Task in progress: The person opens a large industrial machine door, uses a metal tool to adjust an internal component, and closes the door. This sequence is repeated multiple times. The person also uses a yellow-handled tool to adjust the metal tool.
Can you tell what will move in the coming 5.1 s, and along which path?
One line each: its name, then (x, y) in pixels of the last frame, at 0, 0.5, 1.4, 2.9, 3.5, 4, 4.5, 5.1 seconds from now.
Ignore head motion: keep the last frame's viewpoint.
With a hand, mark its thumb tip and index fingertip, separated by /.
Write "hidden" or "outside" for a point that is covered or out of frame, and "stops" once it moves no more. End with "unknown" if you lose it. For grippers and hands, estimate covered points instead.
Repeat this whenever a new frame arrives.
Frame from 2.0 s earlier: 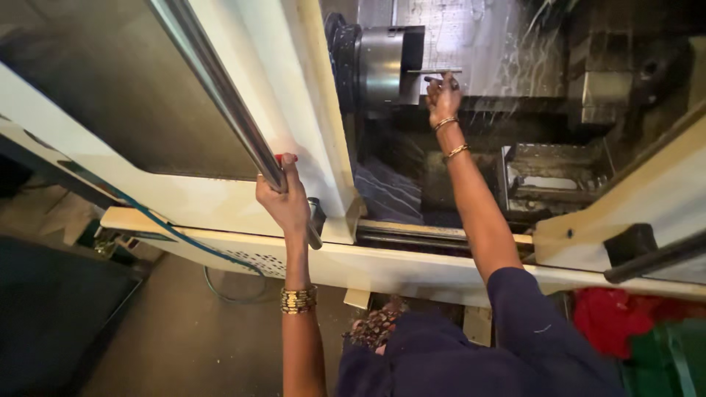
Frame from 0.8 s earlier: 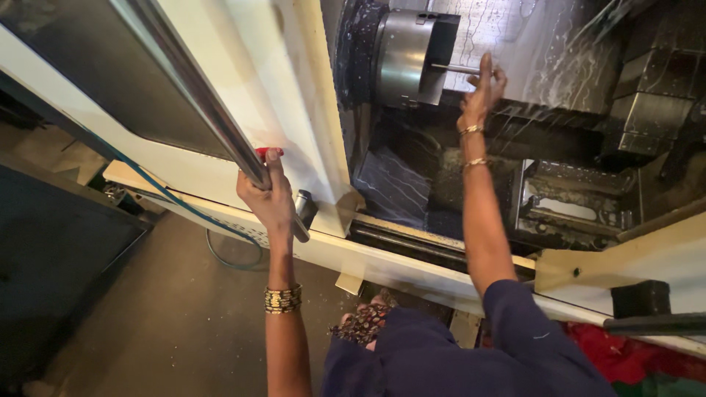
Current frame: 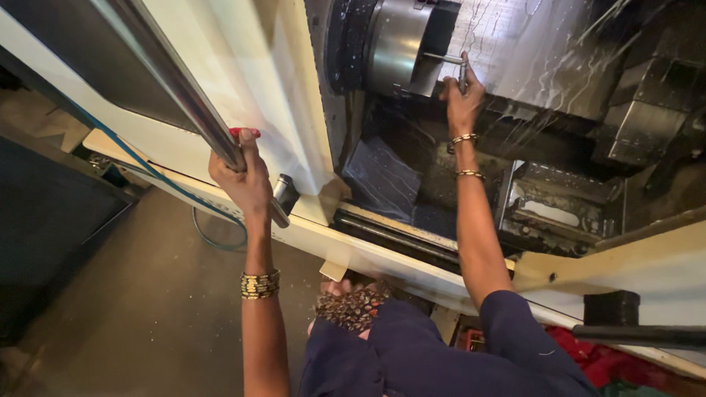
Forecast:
cream sliding machine door with window: (165, 83) (175, 74) (231, 72) (395, 92) (445, 100) (387, 191) stops
machined hollow steel rod: (463, 77) (464, 73) (659, 318) (540, 326) (533, 342) (482, 314) (471, 308) (451, 325)
plain steel rod: (442, 57) (446, 54) (455, 48) hidden hidden hidden hidden hidden
left hand: (245, 129)/(256, 137) (258, 123)/(265, 130) (279, 103)/(284, 110) (478, 160)/(475, 166) (551, 186)/(543, 187) (468, 261)/(447, 230) (456, 313)/(452, 282) (440, 336)/(434, 303)
right hand: (448, 72)/(467, 39) (448, 77)/(468, 35) (680, 279)/outside (529, 319)/(549, 313) (515, 336)/(530, 331) (469, 312)/(474, 313) (455, 300)/(454, 285) (445, 330)/(448, 308)

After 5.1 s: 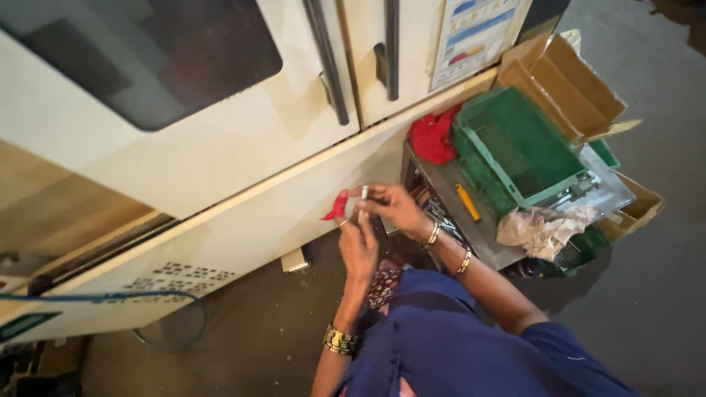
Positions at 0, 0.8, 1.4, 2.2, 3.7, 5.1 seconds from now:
machined hollow steel rod: (363, 201) (376, 216) (368, 217) (373, 215) (375, 198) (344, 219)
left hand: (363, 213)/(343, 199) (376, 234)/(350, 213) (364, 230)/(360, 210) (380, 225)/(368, 224) (369, 230)/(342, 205) (319, 207)/(307, 183)
right hand: (361, 206)/(353, 193) (390, 194)/(382, 177) (372, 201)/(359, 193) (380, 205)/(380, 176) (377, 196)/(371, 194) (352, 238)/(356, 220)

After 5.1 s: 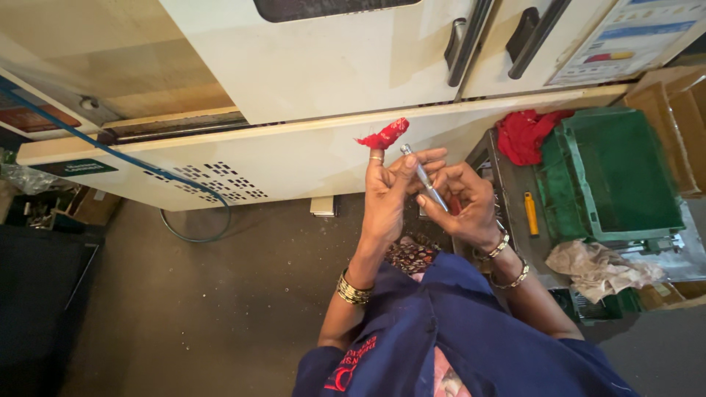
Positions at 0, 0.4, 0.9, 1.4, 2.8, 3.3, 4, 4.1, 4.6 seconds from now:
machined hollow steel rod: (425, 179) (431, 180) (432, 177) (438, 182) (450, 179) (467, 193) (469, 192) (470, 188) (464, 184)
left hand: (411, 156)/(402, 128) (419, 159)/(407, 129) (427, 162)/(414, 132) (431, 168)/(419, 139) (456, 190)/(425, 159) (468, 204)/(450, 182) (470, 206)/(455, 179) (468, 203)/(446, 178) (462, 200)/(449, 179)
right hand: (422, 201)/(435, 184) (432, 195)/(445, 187) (433, 193)/(454, 185) (439, 194)/(452, 189) (464, 157)/(461, 153) (492, 168)/(483, 162) (491, 171)/(483, 164) (492, 170)/(487, 163) (483, 165)/(484, 159)

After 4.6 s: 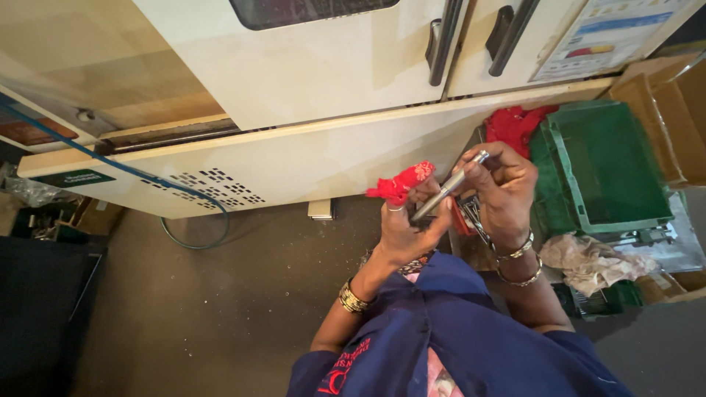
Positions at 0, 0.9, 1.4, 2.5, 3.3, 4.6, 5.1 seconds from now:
machined hollow steel rod: (450, 185) (435, 177) (407, 176) (403, 175) (417, 173) (409, 171) (409, 171)
left hand: (449, 202)/(435, 181) (440, 185)/(421, 152) (399, 164)/(402, 152) (396, 168)/(386, 145) (409, 167)/(394, 144) (405, 166)/(377, 133) (404, 165)/(376, 130)
right hand: (468, 166)/(469, 160) (438, 166)/(452, 161) (407, 232)/(425, 187) (403, 213)/(416, 183) (421, 191)/(444, 187) (406, 180)/(431, 175) (413, 192)/(449, 185)

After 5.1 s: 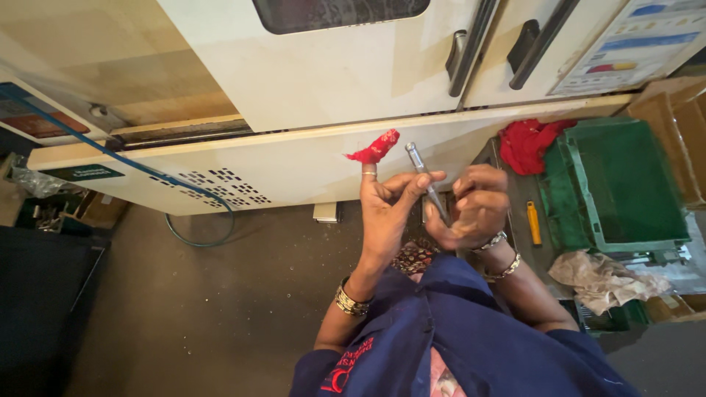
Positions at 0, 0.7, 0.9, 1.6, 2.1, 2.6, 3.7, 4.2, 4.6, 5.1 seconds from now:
machined hollow steel rod: (428, 184) (455, 188) (452, 198) (442, 205) (442, 204) (388, 198) (143, 282) (130, 303) (77, 333) (73, 359)
left hand: (424, 178)/(395, 141) (448, 202)/(416, 162) (431, 196)/(409, 165) (434, 188)/(414, 159) (437, 188)/(413, 155) (393, 199)/(387, 162) (146, 262)/(158, 258) (120, 289)/(135, 294) (49, 337)/(37, 331) (39, 369)/(47, 367)
right hand: (431, 205)/(469, 200) (458, 185)/(457, 170) (439, 206)/(445, 185) (445, 206)/(439, 186) (441, 203)/(439, 185) (392, 202)/(389, 186) unknown

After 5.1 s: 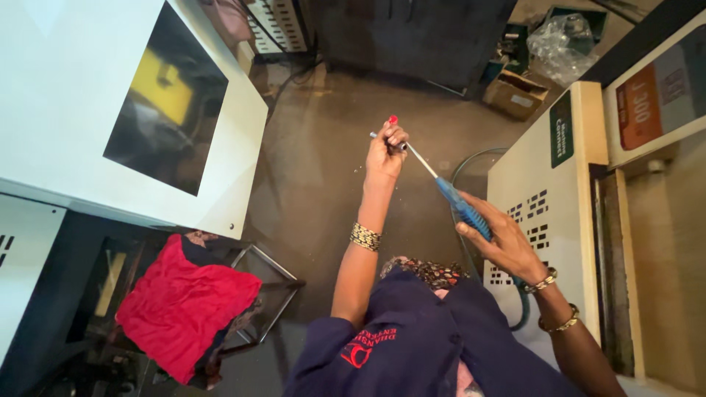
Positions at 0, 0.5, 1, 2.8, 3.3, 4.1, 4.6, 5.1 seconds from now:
machined hollow steel rod: (388, 141) (386, 148) (389, 151) (380, 178) (532, 351) outside hidden hidden
left hand: (386, 119)/(387, 124) (385, 124)/(383, 133) (390, 128)/(388, 137) (385, 165)/(393, 154) (567, 376)/(600, 360) outside outside outside
right hand: (457, 227)/(461, 191) (456, 234)/(458, 200) (447, 224)/(453, 196) outside (542, 342)/(552, 339) outside outside outside

